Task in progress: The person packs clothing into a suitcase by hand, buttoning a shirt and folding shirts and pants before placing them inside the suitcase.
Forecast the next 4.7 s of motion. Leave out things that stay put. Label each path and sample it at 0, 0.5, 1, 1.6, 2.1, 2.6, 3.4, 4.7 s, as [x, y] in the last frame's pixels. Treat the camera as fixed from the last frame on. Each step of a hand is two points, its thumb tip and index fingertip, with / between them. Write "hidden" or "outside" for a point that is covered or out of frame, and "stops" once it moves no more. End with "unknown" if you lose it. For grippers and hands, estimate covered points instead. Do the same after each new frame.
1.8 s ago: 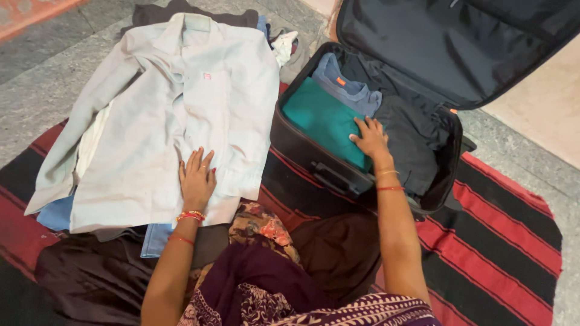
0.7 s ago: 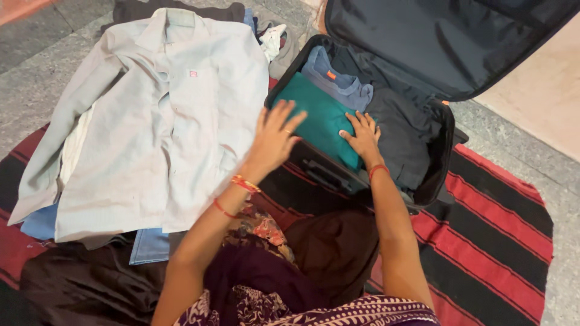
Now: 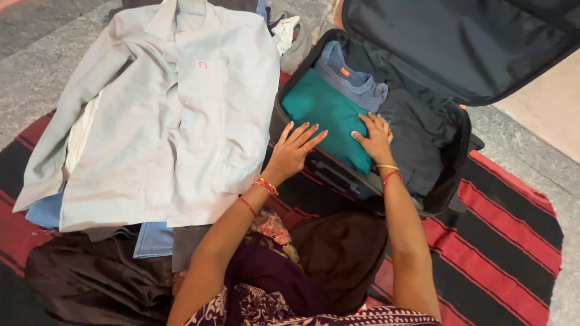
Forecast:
right hand: [352, 136]/[360, 116] [353, 137]/[360, 117] [353, 137]/[361, 117] [353, 137]/[360, 117] [365, 129]/[380, 113] [365, 131]/[387, 115] [355, 132]/[369, 111] [356, 129]/[389, 109]

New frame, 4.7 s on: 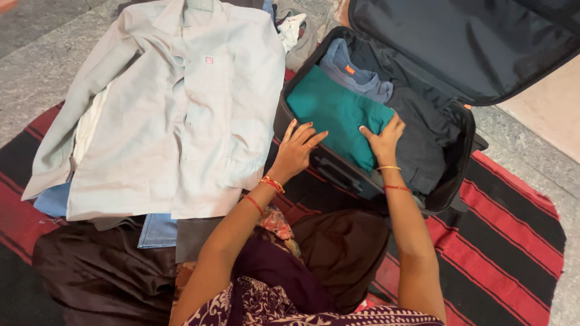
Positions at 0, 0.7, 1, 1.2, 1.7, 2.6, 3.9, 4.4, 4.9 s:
teal green shirt: [337, 113] [330, 112] [332, 112] [332, 113] [369, 113] [314, 131] [308, 128] [308, 127] [353, 130]
left hand: [311, 145]/[326, 132] [312, 146]/[326, 132] [312, 145]/[325, 132] [312, 146]/[325, 132] [310, 146]/[326, 132] [306, 157]/[304, 146] [240, 156]/[268, 150] [262, 164]/[271, 155] [267, 165]/[271, 155]
right hand: [361, 128]/[394, 109] [350, 138]/[366, 114] [355, 134]/[360, 115] [353, 136]/[364, 112] [410, 115]/[421, 105] [289, 184]/[274, 157] [272, 173]/[264, 149] [280, 160]/[277, 150] [430, 133]/[422, 125]

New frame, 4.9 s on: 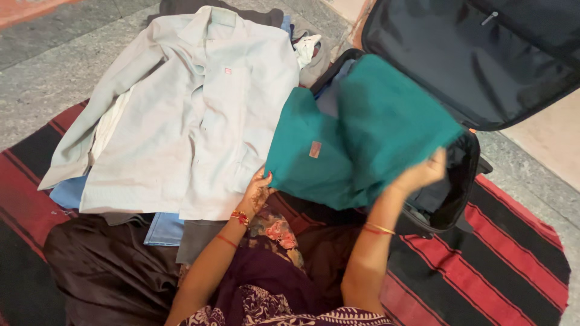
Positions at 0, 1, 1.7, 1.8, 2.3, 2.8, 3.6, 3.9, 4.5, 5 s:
teal green shirt: [358, 140] [356, 158] [363, 158] [366, 156] [335, 112] [333, 120] [345, 123] [346, 124] [342, 136] [333, 133]
left hand: [272, 172]/[277, 162] [276, 181]/[281, 170] [296, 150]/[289, 134] [302, 131]/[297, 111] [189, 66]/[188, 54] [196, 141]/[197, 132] [325, 125]/[330, 113] [301, 151]/[307, 143] [319, 160]/[328, 135] [313, 161]/[327, 134]
right hand: [434, 148]/[426, 140] [362, 171]/[380, 150] [393, 168]/[394, 161] [406, 163]/[408, 156] [447, 177]/[458, 173] [412, 172]/[430, 164] [439, 169]/[449, 159] [471, 186]/[489, 181] [340, 160]/[346, 139] [348, 158]/[355, 152]

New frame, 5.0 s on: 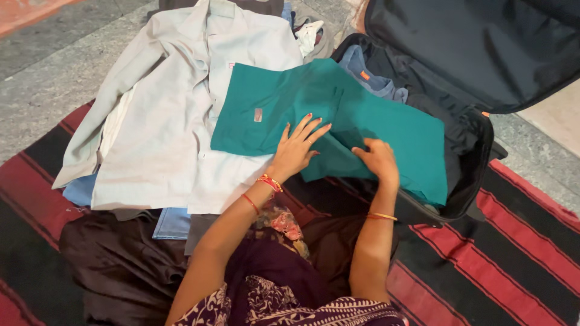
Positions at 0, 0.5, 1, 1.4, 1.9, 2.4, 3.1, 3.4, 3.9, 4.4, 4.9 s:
teal green shirt: [333, 125] [346, 127] [345, 129] [345, 129] [345, 129] [332, 123] [346, 125] [341, 130] [317, 162] [312, 160] [312, 160]
left hand: [316, 154]/[329, 126] [314, 155]/[325, 127] [313, 156]/[326, 127] [312, 159]/[322, 123] [249, 149]/[229, 122] [230, 146]/[217, 128] [200, 137]/[179, 124] [170, 128]/[145, 110] [120, 168]/[106, 155] [207, 161]/[207, 144] [221, 168]/[215, 145]
right hand: [352, 150]/[360, 144] [495, 158]/[495, 157] [421, 159]/[442, 145] [316, 159]/[325, 127] [323, 151]/[334, 132] [318, 168]/[305, 135] [329, 161]/[301, 137] [313, 164]/[299, 141] [257, 206]/[237, 189] [279, 175]/[281, 151] [323, 140]/[335, 125]

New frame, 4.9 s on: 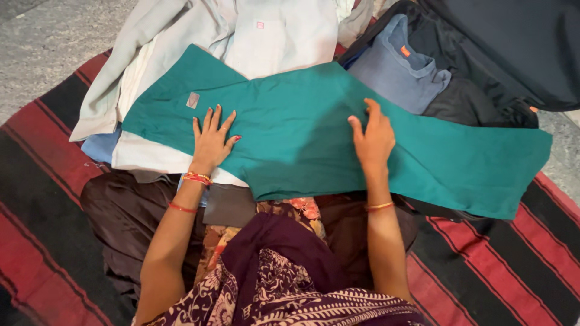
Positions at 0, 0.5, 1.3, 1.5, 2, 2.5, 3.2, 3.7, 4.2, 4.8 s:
teal green shirt: [337, 138] [335, 143] [342, 145] [342, 146] [344, 151] [336, 148] [332, 144] [336, 144] [362, 145] [382, 157]
left hand: [239, 137]/[234, 112] [238, 138]/[233, 114] [304, 115]/[307, 96] [331, 117]/[350, 95] [285, 150]/[283, 143] [278, 156]/[274, 158] [271, 152]/[272, 126] [270, 150]/[276, 138] [267, 148]/[268, 141] [275, 151]/[272, 143]
right hand: [352, 118]/[367, 102] [372, 114]/[380, 101] [376, 113]/[388, 108] [367, 140]/[377, 129] [374, 160]/[378, 147] [358, 116]/[368, 94] [366, 108]/[375, 103] [395, 104]/[396, 104] [468, 128]/[476, 121] [493, 146]/[507, 147]

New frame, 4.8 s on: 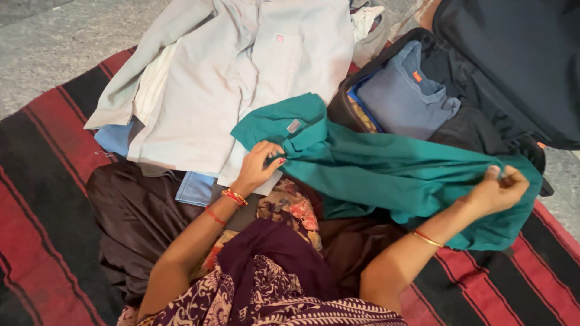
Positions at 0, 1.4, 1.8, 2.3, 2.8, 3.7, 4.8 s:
teal green shirt: [385, 172] [386, 111] [370, 119] [372, 123] [367, 125] stops
left hand: [282, 160]/[280, 152] [232, 40]/[232, 38] [234, 109]/[227, 104] [238, 112]/[231, 108] [243, 114]/[226, 102] [271, 158]/[264, 123] [269, 157]/[267, 123]
right hand: [494, 168]/[508, 170] [513, 58]/[526, 51] [441, 118]/[447, 116] [375, 123]/[379, 100] [350, 135]/[362, 108] [352, 133]/[363, 111] [350, 134]/[357, 115]

